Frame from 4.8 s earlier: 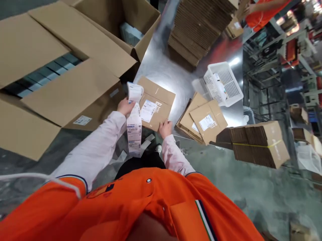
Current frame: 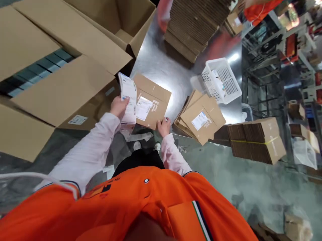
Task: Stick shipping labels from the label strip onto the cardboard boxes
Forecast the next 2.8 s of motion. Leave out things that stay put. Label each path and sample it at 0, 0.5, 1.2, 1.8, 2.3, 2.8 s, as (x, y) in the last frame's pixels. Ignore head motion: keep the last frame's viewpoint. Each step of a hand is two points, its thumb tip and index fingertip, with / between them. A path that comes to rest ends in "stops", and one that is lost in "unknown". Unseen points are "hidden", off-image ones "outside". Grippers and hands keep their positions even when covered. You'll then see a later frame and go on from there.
strip of shipping labels: (128, 102) (147, 112) (137, 124) (118, 120) (132, 91) (153, 123)
flattened cardboard box: (150, 102) (204, 117) (204, 119) (204, 119) (204, 119) hidden
flattened cardboard box: hidden (144, 102) (144, 102) (144, 102) (160, 97) (206, 120)
left hand: (130, 98)/(129, 100) (149, 119)/(145, 115) (141, 122)/(138, 122) (121, 123)/(122, 124) (132, 93)/(133, 94) (152, 125)/(147, 124)
right hand: (158, 120)/(161, 117) (180, 125)/(186, 116) (141, 112)/(142, 113) (131, 133)/(130, 125) (169, 117)/(172, 112) (166, 123)/(168, 118)

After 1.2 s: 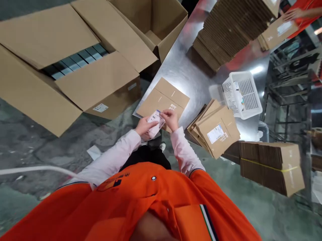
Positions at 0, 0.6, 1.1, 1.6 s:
strip of shipping labels: (154, 124) (138, 117) (157, 93) (171, 126)
flattened cardboard box: (164, 102) (164, 102) (181, 102) (223, 133)
left hand: (159, 123)/(155, 122) (141, 120)/(141, 120) (157, 94)/(157, 95) (171, 129)/(166, 126)
right hand: (160, 112)/(160, 113) (146, 130)/(146, 123) (184, 123)/(188, 118) (183, 129)/(185, 124)

